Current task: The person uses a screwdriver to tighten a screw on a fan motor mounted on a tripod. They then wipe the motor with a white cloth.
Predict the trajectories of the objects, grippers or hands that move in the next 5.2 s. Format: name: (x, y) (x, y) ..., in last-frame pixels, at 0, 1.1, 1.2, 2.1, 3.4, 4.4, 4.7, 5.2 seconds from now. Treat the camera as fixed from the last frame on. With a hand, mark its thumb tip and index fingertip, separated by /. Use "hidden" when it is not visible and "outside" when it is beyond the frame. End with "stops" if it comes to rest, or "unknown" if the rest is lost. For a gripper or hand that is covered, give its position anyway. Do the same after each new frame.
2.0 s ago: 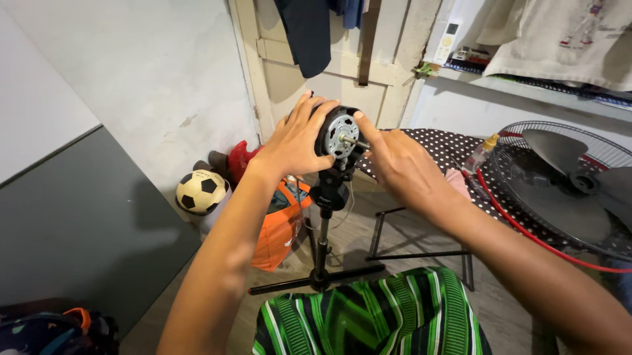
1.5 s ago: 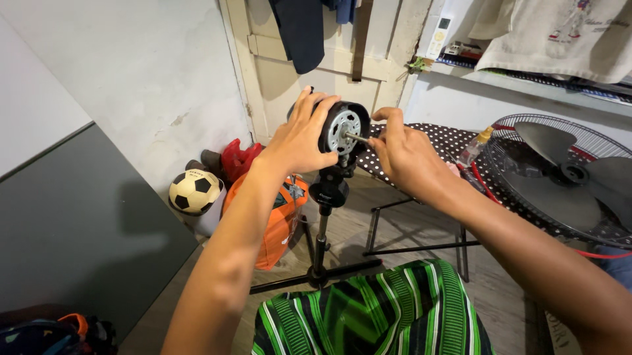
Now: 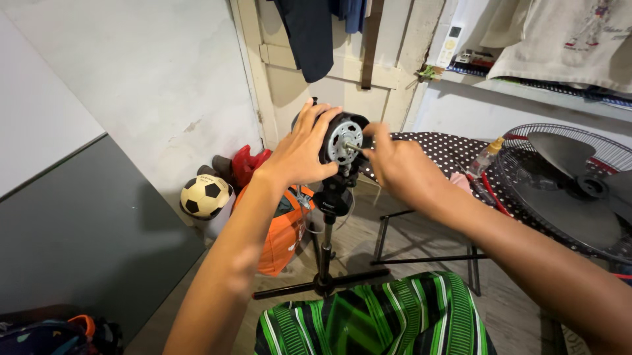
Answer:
black fan motor on stand: (343, 140) (339, 143) (340, 142) (336, 139) (334, 138) (326, 138) (326, 137) (284, 138)
left hand: (334, 168)/(339, 109) (332, 170)/(337, 111) (334, 168)/(338, 110) (332, 166)/(336, 109) (331, 167)/(335, 110) (330, 165)/(335, 111) (332, 167)/(335, 110) (338, 218)/(308, 196)
right hand: (369, 154)/(372, 131) (371, 163)/(368, 129) (376, 165)/(359, 130) (364, 151)/(367, 114) (364, 152)/(373, 123) (361, 153)/(365, 120) (366, 152)/(388, 121) (483, 274)/(500, 240)

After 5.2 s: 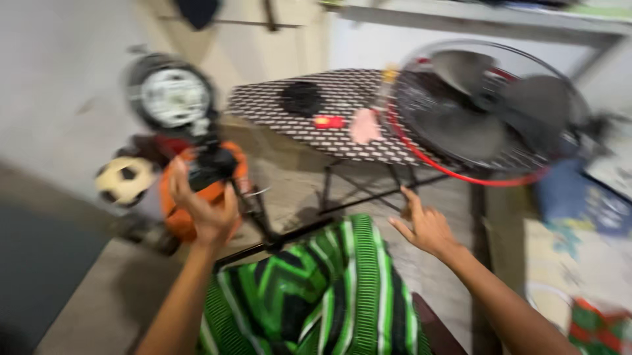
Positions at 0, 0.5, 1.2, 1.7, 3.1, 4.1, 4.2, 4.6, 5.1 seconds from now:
green and orange wipes packet: (598, 329) (598, 329) (483, 252) (475, 232) hidden hidden hidden hidden hidden
white cloth wipe: hidden hidden hidden hidden (294, 193) (232, 185) (235, 189) (242, 185) (274, 160)
left hand: (228, 185)/(180, 168) (296, 210)/(295, 195) (370, 226)/(374, 205) (426, 235)/(428, 217) (258, 182)/(289, 163) (250, 193)/(248, 183) (249, 195)/(244, 184) (231, 201)/(235, 184) (264, 188)/(254, 173)
right hand: (392, 220)/(406, 186) (471, 227)/(502, 203) (475, 232)/(485, 223) (434, 244)/(455, 205) (353, 182)/(299, 178) (261, 197)/(264, 188) (256, 198)/(266, 178) (270, 188)/(273, 180) (273, 167)/(270, 152)

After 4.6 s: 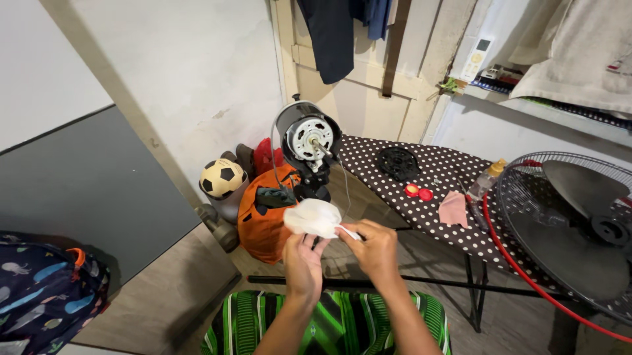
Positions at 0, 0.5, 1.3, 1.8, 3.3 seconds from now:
white cloth wipe: (314, 219) (353, 206) (324, 137) (326, 144) (300, 156)
left hand: (300, 230)/(307, 216) (336, 229)/(332, 213) (327, 159)/(294, 107) (299, 127)/(299, 106) (300, 126)/(301, 106)
right hand: (339, 230)/(344, 223) (348, 212)/(350, 197) (331, 154)/(325, 139) (332, 152)/(321, 128) (310, 167)/(311, 143)

